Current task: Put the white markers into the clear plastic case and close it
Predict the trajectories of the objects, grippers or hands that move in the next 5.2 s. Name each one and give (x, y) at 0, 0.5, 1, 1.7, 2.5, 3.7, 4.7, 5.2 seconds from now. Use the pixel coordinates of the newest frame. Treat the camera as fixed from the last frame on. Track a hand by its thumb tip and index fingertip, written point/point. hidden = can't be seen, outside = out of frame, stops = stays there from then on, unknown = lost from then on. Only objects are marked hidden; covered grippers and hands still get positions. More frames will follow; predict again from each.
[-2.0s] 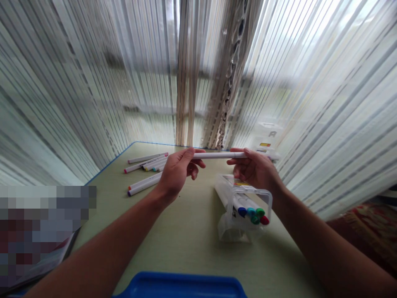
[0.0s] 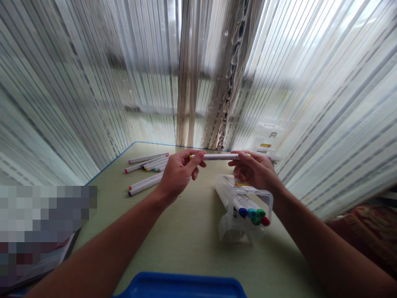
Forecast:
left hand: (208, 154)/(207, 156) (201, 149)/(206, 152) (200, 148)/(206, 153) (210, 157)/(207, 156) (210, 158)/(209, 159) (199, 150)/(206, 153) (210, 157)/(208, 156) (210, 158)/(208, 159)

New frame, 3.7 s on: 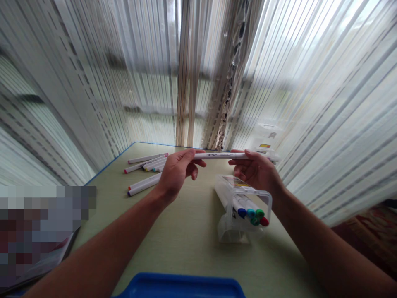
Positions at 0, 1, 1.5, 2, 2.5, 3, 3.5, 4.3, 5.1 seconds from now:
left hand: (198, 150)/(206, 154) (209, 157)/(207, 156) (210, 159)/(207, 160) (202, 153)/(205, 155) (208, 158)/(204, 156) (210, 159)/(206, 155) (208, 157)/(205, 154) (220, 172)/(216, 160) (208, 163)/(203, 157)
right hand: (243, 151)/(232, 153) (237, 155)/(233, 156) (235, 156)/(231, 157) (238, 154)/(231, 155) (234, 158)/(231, 155) (235, 156)/(234, 155) (234, 158)/(232, 155) (231, 157)/(228, 153) (235, 157)/(236, 153)

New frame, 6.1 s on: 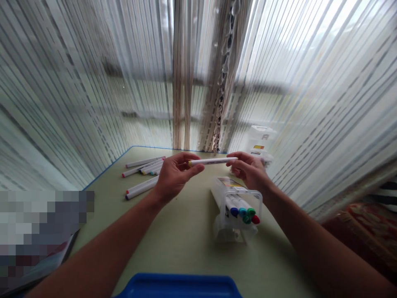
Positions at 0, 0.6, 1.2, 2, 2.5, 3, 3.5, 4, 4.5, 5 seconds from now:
left hand: (207, 169)/(200, 162) (204, 167)/(200, 162) (203, 174)/(200, 172) (203, 165)/(201, 165) (201, 162)/(200, 163) (201, 161)/(200, 164) (200, 166)/(199, 159) (201, 162)/(200, 162) (199, 160)/(197, 161) (196, 156)/(195, 169)
right hand: (229, 162)/(228, 157) (228, 162)/(228, 158) (225, 172)/(225, 163) (230, 159)/(229, 160) (227, 162)/(225, 159) (227, 161)/(225, 161) (225, 166)/(224, 158) (226, 163)/(225, 159) stops

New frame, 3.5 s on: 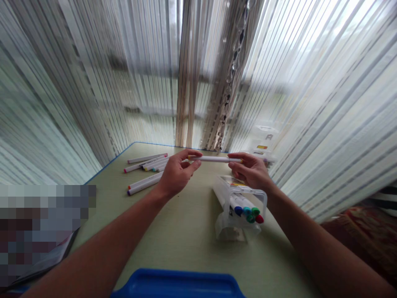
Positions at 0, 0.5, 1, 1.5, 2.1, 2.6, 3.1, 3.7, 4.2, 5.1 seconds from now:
white marker with yellow ends: (216, 159) (216, 160) (215, 159) (215, 160) (219, 159) (258, 153) (307, 230) (272, 217) (274, 218) (250, 208)
left hand: (203, 163)/(203, 157) (205, 159)/(203, 159) (203, 157)/(201, 158) (200, 153)/(198, 167) (203, 161)/(201, 157) (204, 164)/(201, 156) (205, 165)/(203, 158) stops
right hand: (229, 165)/(228, 157) (230, 162)/(228, 157) (232, 158)/(230, 161) (231, 159)/(230, 161) (231, 164)/(230, 157) (282, 164)/(284, 150) outside (358, 278)/(324, 250) (297, 245)/(295, 232) (245, 218)/(245, 206)

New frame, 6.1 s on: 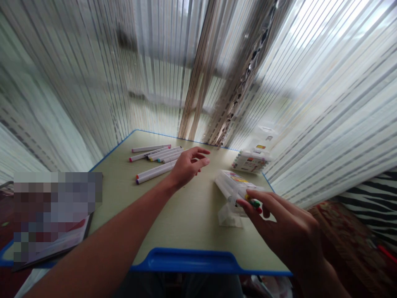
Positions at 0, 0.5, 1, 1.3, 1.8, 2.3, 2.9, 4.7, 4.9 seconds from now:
white marker with yellow ends: (244, 193) (240, 191) (240, 191) (240, 189) (236, 180) (224, 159) (222, 156) hidden hidden
clear plastic marker case: (236, 192) (236, 192) (239, 196) (238, 195) (236, 187) (223, 167) (225, 163) (233, 170) (235, 169)
left hand: (211, 161)/(210, 156) (212, 166)/(212, 163) (222, 195)/(230, 171) (228, 196)/(235, 176) (223, 187)/(228, 167) (211, 172)/(212, 154) (209, 169)/(210, 152) (214, 175)/(219, 157) (217, 173)/(220, 156)
right hand: (244, 202)/(246, 196) (281, 164)/(270, 170) (263, 165)/(252, 172) (259, 165)/(248, 173) (247, 174)/(247, 185) (241, 201)/(231, 191) (265, 195)/(243, 170) (238, 189)/(245, 164) (237, 183)/(248, 159)

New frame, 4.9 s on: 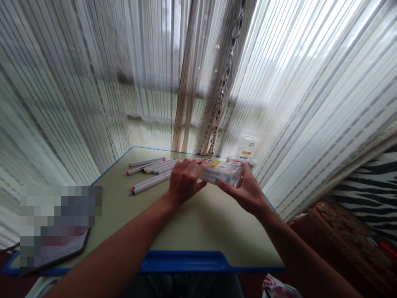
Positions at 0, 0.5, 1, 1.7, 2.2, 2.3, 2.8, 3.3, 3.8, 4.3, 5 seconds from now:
clear plastic marker case: (218, 172) (219, 180) (213, 194) (210, 192) (211, 193) (211, 193) (210, 192) (211, 193) (212, 191) (209, 191) (209, 194)
left hand: (206, 178)/(206, 163) (195, 165)/(204, 169) (217, 188)/(220, 185) (218, 180)/(212, 161) (216, 180)/(211, 161) (216, 179)/(212, 161) (214, 178)/(211, 159) (216, 177)/(209, 157) (217, 170)/(208, 156) (211, 165)/(206, 159) (211, 166)/(205, 161)
right hand: (220, 184)/(230, 163) (235, 185)/(228, 167) (232, 190)/(221, 170) (225, 177)/(221, 166) (224, 179)/(222, 164) (223, 180)/(222, 163) (221, 180)/(221, 163) (220, 180)/(223, 162) (218, 171)/(219, 161) (213, 167)/(214, 162) (213, 167)/(213, 163)

